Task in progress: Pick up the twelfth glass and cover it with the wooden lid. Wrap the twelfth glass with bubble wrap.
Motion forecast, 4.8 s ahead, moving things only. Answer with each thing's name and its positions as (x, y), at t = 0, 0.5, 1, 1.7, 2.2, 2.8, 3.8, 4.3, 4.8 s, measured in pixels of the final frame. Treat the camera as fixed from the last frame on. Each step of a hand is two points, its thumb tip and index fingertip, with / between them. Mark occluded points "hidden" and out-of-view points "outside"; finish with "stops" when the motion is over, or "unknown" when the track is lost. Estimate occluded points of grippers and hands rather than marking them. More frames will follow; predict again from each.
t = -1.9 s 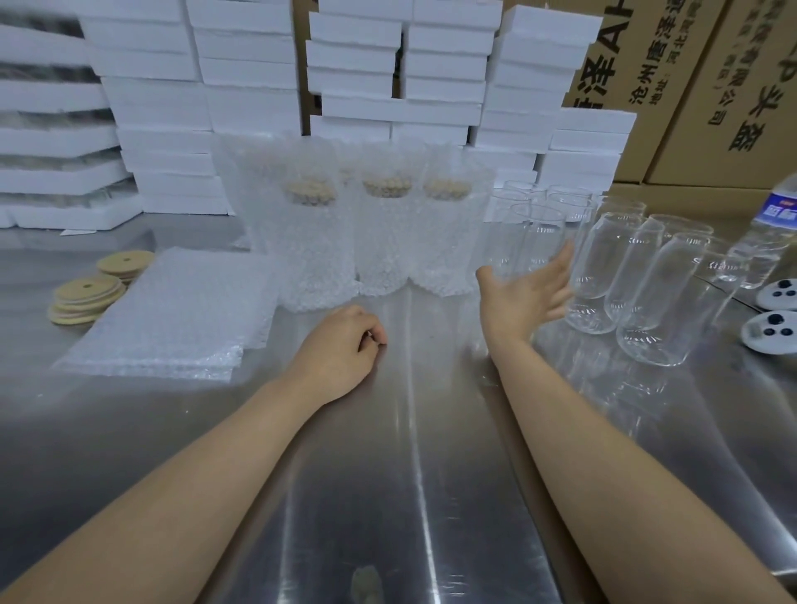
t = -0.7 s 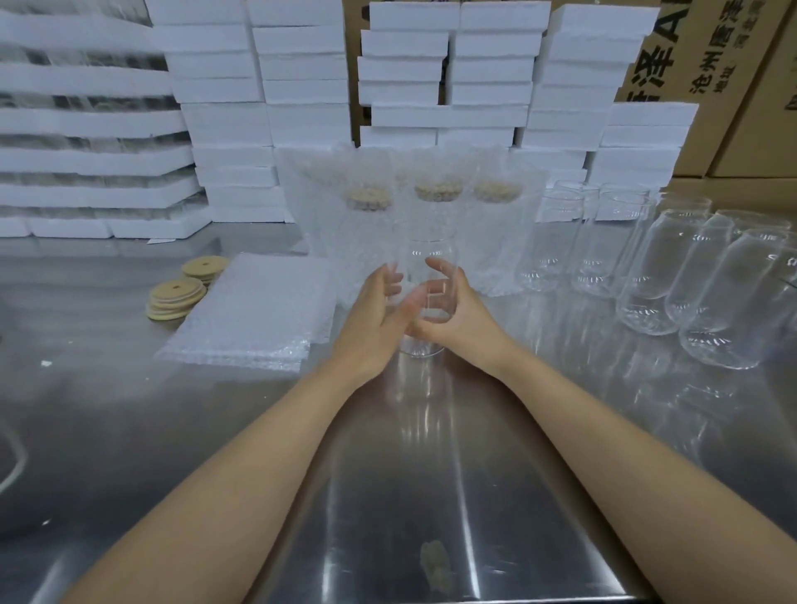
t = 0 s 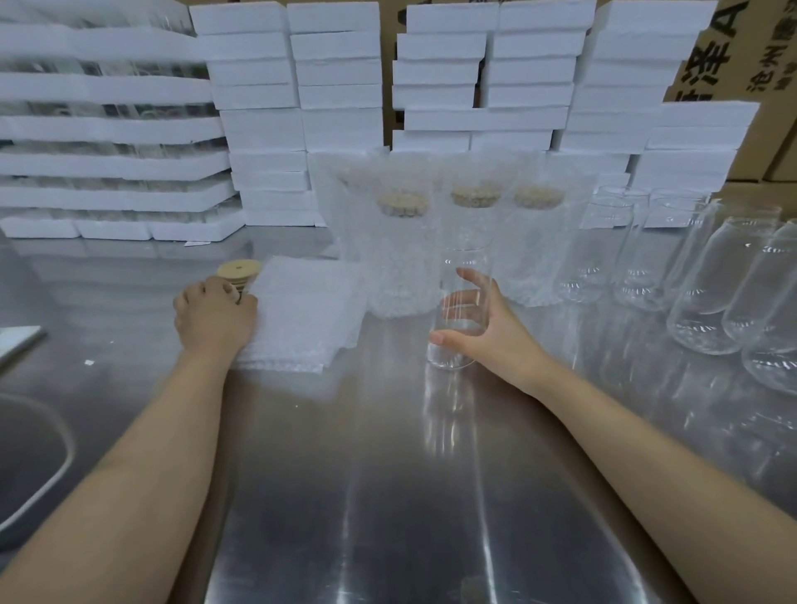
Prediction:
clear drinking glass: (458, 308) (457, 308) (431, 322) (429, 321) (439, 314) (476, 293) stops
round wooden lid: (209, 293) (199, 286) (360, 208) (440, 247) (451, 247) (485, 230) (498, 227) stops
bubble wrap pouch: (299, 305) (299, 305) (299, 305) (299, 305) (299, 305) (302, 305) (410, 334) (379, 267) (390, 257)
left hand: (241, 297)/(225, 292) (213, 294)/(228, 294) (351, 219)/(345, 191) (435, 267)/(444, 230) (434, 261)/(449, 231) (312, 304)/(297, 306) (353, 269)/(353, 272) (283, 245)/(290, 243) (422, 311)/(418, 303)
right hand: (428, 333)/(456, 267) (428, 332)/(455, 267) (409, 354)/(424, 277) (400, 353)/(423, 280) (406, 345)/(432, 279) (452, 318)/(487, 263) (429, 313)/(468, 310) (532, 235)/(516, 238) (540, 267)/(568, 226)

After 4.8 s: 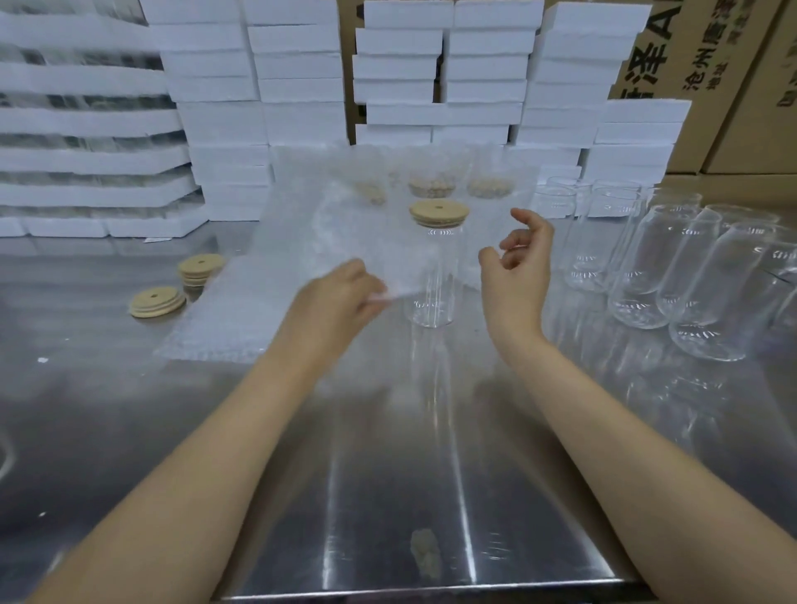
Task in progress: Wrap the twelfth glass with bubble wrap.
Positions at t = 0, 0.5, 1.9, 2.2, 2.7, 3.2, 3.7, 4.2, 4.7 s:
clear drinking glass: (435, 274) (435, 274) (461, 263) (462, 261) (440, 262) (433, 264) (431, 273) (437, 264) (394, 279)
round wooden lid: (438, 212) (438, 212) (517, 236) (517, 236) (500, 238) (496, 234) (487, 235) (496, 255) (463, 276)
bubble wrap pouch: (342, 243) (328, 277) (316, 284) (308, 287) (308, 299) (303, 302) (300, 300) (314, 277) (339, 284)
left hand: (380, 296)/(376, 289) (385, 322)/(362, 345) (390, 343)/(369, 343) (361, 320)/(360, 343) (379, 317)/(363, 326) (408, 346)/(378, 305) (360, 310)/(374, 319) (416, 313)/(393, 238) (436, 321)/(456, 264)
right hand: (488, 252)/(511, 213) (423, 275)/(472, 206) (481, 247)/(523, 250) (489, 242)/(523, 249) (482, 239)/(500, 252) (470, 245)/(501, 249) (447, 256)/(499, 247) (454, 248)/(499, 264) (437, 264)/(445, 276)

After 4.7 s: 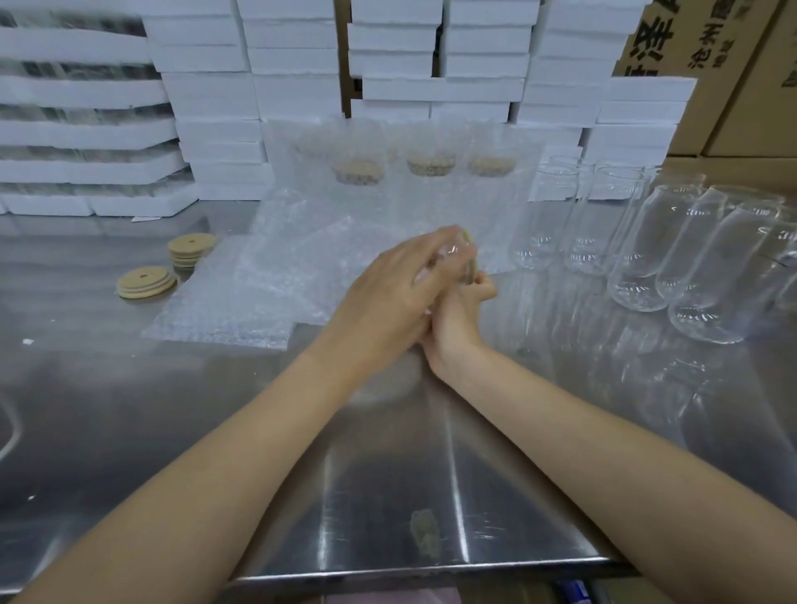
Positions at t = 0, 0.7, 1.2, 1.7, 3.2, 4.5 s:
clear drinking glass: (392, 259) (366, 270) (378, 261) (361, 262) (400, 279) (389, 270)
round wooden lid: (464, 255) (437, 259) (445, 251) hidden (407, 207) (393, 200)
bubble wrap pouch: (336, 262) (340, 262) (353, 255) (335, 256) (397, 259) (390, 254)
left hand: (435, 302)/(457, 243) (381, 296)/(394, 225) (389, 282)/(377, 194) (388, 276)/(412, 206) (397, 244)/(385, 215) (399, 289)/(386, 244)
right hand: (436, 243)/(445, 257) (400, 258)/(419, 265) (405, 253)/(414, 243) (402, 253)/(387, 259) (421, 222)/(431, 211) (398, 275)/(399, 261)

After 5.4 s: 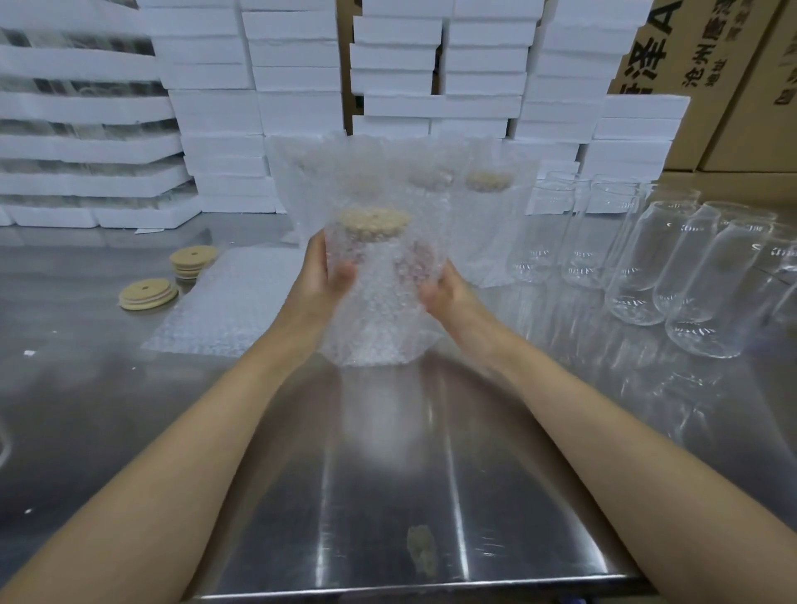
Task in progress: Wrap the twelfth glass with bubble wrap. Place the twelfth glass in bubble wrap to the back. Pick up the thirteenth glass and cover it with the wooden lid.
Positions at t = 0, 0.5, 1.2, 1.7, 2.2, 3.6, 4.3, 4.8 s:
clear drinking glass: (376, 289) (417, 281) (467, 252) (460, 244) stops
round wooden lid: (372, 223) (434, 216) (476, 197) (463, 192) stops
bubble wrap pouch: (377, 274) (420, 263) (471, 236) (464, 227) stops
clear drinking glass: (727, 291) (727, 291) (727, 291) (727, 291) (727, 291) (746, 288) (647, 232) (441, 285)
left hand: (363, 252)/(355, 224) (375, 258)/(370, 236) (381, 284)/(371, 266) (379, 282)/(371, 268) (389, 290)/(382, 270) (387, 320)/(406, 309) (394, 321)/(410, 307) (441, 313)/(425, 276)
right hand: (401, 283)/(403, 252) (406, 288)/(428, 250) (463, 248)/(504, 219) (461, 260)/(493, 271) (450, 273)/(480, 252) (739, 237)/outside (599, 195)/(718, 183) (444, 245)/(454, 236)

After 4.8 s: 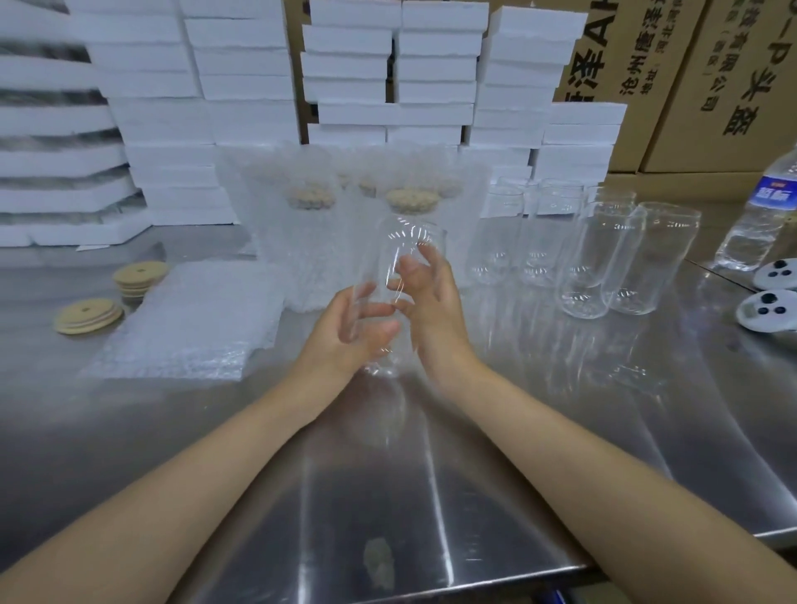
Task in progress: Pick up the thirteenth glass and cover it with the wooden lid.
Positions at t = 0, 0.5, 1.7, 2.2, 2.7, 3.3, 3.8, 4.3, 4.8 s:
clear drinking glass: (396, 293) (359, 273) (379, 278) (370, 278) (334, 301) (348, 297) (361, 283) (347, 277) (347, 277)
round wooden lid: (87, 315) (87, 315) (95, 318) (81, 234) (284, 216) (347, 229) (368, 219) stops
bubble wrap pouch: (193, 318) (193, 318) (193, 318) (193, 318) (193, 318) (193, 318) (193, 318) (196, 313) (228, 295)
left hand: (395, 321)/(380, 284) (330, 271)/(357, 277) (109, 323)/(76, 321) (39, 215)/(58, 210) (296, 207)/(256, 192) (366, 250)/(359, 224) (324, 231)/(322, 199) (220, 312)/(222, 317) (216, 254)/(222, 269)
right hand: (394, 253)/(406, 243) (374, 281)/(362, 269) (368, 302)/(397, 256) (354, 310)/(390, 259) (326, 339)/(361, 262) (326, 328)/(366, 262) (353, 312)/(396, 255) (369, 294)/(420, 236) (367, 303)/(355, 273)

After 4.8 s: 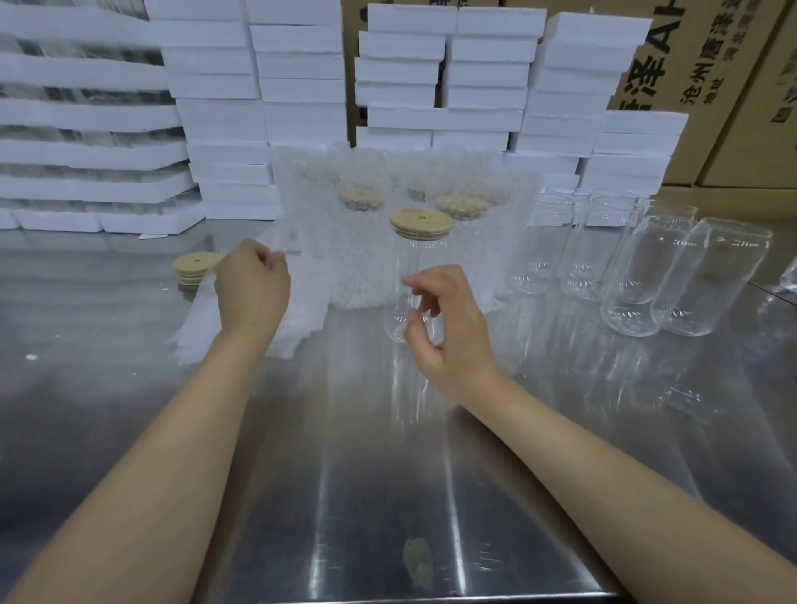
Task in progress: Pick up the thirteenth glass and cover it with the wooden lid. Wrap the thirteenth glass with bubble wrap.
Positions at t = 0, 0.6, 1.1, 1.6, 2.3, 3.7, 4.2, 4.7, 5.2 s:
clear drinking glass: (416, 280) (416, 280) (416, 280) (416, 280) (420, 287) (438, 300) (448, 294) (454, 294) (406, 310)
round wooden lid: (421, 223) (421, 223) (421, 223) (421, 223) (425, 224) (502, 263) (511, 277) (527, 276) (471, 296)
bubble wrap pouch: (284, 289) (345, 301) (365, 296) (306, 233) (297, 311) (303, 321) (367, 304) (402, 293) (376, 308)
left hand: (270, 249)/(274, 263) (323, 217)/(312, 264) (307, 229)/(301, 240) (208, 232)/(207, 228) (378, 314)/(360, 342) (359, 303)/(373, 314) (400, 334)/(427, 252) (419, 332)/(432, 243) (408, 340)/(431, 255)
right hand: (414, 305)/(404, 275) (355, 343)/(345, 336) (386, 317)/(397, 300) (459, 276)/(463, 259) (405, 272)/(437, 222) (452, 265)/(509, 273) (472, 255)/(512, 285) (492, 252)/(510, 278) (434, 281)/(443, 302)

